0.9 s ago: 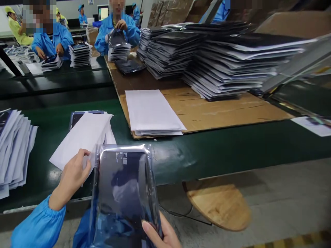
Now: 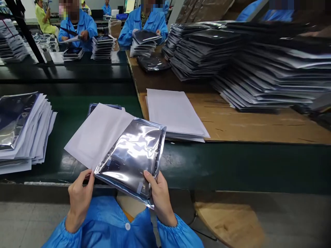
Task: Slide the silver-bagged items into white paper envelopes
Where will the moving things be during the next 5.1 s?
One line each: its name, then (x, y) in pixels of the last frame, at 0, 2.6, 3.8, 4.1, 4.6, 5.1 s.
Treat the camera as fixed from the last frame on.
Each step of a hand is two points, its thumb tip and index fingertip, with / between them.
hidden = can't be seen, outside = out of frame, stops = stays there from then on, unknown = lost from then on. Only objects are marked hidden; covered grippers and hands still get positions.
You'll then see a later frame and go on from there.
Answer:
silver-bagged dark panel: (132, 160) outside outside (133, 242) hidden hidden
white paper envelope: (97, 134) (165, 202) (150, 221) (148, 214) (149, 218) (154, 221)
right hand: (145, 171)/(144, 171) (210, 233)/(192, 225) outside outside/(174, 246) outside outside/(184, 238)

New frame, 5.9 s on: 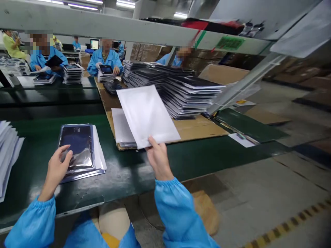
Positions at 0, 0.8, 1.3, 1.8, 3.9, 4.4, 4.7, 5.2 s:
white paper envelope: (148, 116) (140, 127) stops
silver-bagged dark panel: (78, 147) (76, 145) (101, 154) (151, 175) (101, 178) (103, 226) outside outside
white paper envelope: (98, 148) (98, 148) (98, 148) (78, 146) (75, 157) (87, 176) (110, 198) (121, 213)
left hand: (73, 152)/(71, 147) (62, 148)/(55, 152) (74, 154)/(73, 150) (94, 148)/(93, 150) (60, 198)/(60, 203) (53, 206)/(55, 199) (89, 223)/(88, 219) (100, 225)/(97, 226)
right hand: (147, 137)/(150, 137) (126, 147)/(127, 147) (113, 161)/(114, 153) (161, 184)/(160, 174) (103, 186)/(107, 178) outside/(125, 242) (158, 219)/(149, 213) (166, 243)/(155, 240)

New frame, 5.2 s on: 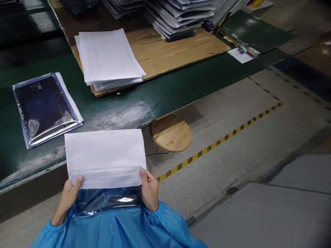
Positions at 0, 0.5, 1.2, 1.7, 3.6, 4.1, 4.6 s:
silver-bagged dark panel: (110, 200) (113, 197) (113, 198) (116, 203) hidden hidden hidden
white paper envelope: (105, 158) (108, 156) (107, 163) (112, 168) (115, 182) (141, 154) (94, 48)
silver-bagged dark panel: (46, 108) (46, 108) (46, 108) (46, 108) (46, 108) (46, 108) (43, 119)
left hand: (82, 175)/(84, 175) (78, 175)/(80, 170) (78, 177)/(79, 189) (82, 187)/(85, 197) (92, 192)/(90, 175) (58, 155)/(75, 129) (12, 132)/(12, 131)
right hand: (142, 168)/(135, 169) (141, 164)/(137, 164) (141, 173)/(135, 176) (142, 174)/(138, 175) (150, 176)/(145, 167) (187, 155)/(174, 151) (102, 62)/(106, 65)

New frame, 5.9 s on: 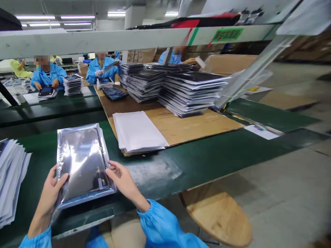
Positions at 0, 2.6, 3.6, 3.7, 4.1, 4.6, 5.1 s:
silver-bagged dark panel: (84, 164) (123, 215) (111, 202) (111, 200) (111, 199) (110, 221) outside
white paper envelope: (105, 148) (79, 179) (76, 182) (78, 181) (78, 180) (78, 183) (131, 217)
left hand: (70, 174)/(64, 165) (76, 220)/(80, 202) (70, 233)/(73, 236) (71, 237)/(74, 236) (69, 238)/(72, 235) (58, 222)/(62, 215) (101, 239)/(99, 235)
right hand: (107, 171)/(106, 164) (139, 225)/(133, 219) (122, 208)/(120, 207) (121, 208)/(119, 207) (116, 210)/(115, 210) outside/(105, 245) (179, 232)/(168, 226)

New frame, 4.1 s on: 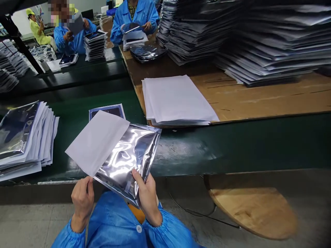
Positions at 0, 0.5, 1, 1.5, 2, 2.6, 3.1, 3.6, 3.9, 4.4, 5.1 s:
silver-bagged dark panel: (128, 162) (127, 178) (146, 226) (148, 228) (157, 233) (160, 238) (160, 239) (162, 233) (162, 228) (162, 226) (164, 226)
white paper envelope: (97, 142) (98, 144) (150, 180) (146, 186) (158, 191) (161, 195) (158, 199) (156, 196) (154, 192) (155, 190) (159, 192)
left hand: (91, 182)/(93, 180) (82, 170)/(85, 166) (118, 188)/(115, 185) (123, 190)/(118, 187) (125, 189)/(122, 189) (135, 198)/(129, 194) (129, 193)/(127, 193) unknown
right hand: (134, 170)/(132, 171) (118, 215)/(120, 192) (200, 199)/(187, 193) (190, 208)/(181, 203) (198, 209)/(190, 209) (201, 216)/(193, 215) (198, 219)/(191, 217) (203, 225)/(194, 222) (196, 225)/(191, 208) (195, 202)/(195, 192) (198, 204)/(193, 203)

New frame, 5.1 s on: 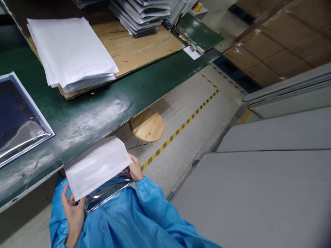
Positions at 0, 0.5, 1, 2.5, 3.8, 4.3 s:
silver-bagged dark panel: (108, 192) (109, 197) (106, 205) (110, 216) hidden hidden
white paper envelope: (97, 167) (101, 172) (100, 177) (96, 195) (134, 165) hidden
left hand: (85, 190)/(68, 183) (78, 192)/(68, 187) unknown
right hand: (123, 156)/(121, 156) (128, 171)/(124, 170) (129, 185)/(127, 180) (120, 180)/(118, 174) (157, 149)/(148, 151) unknown

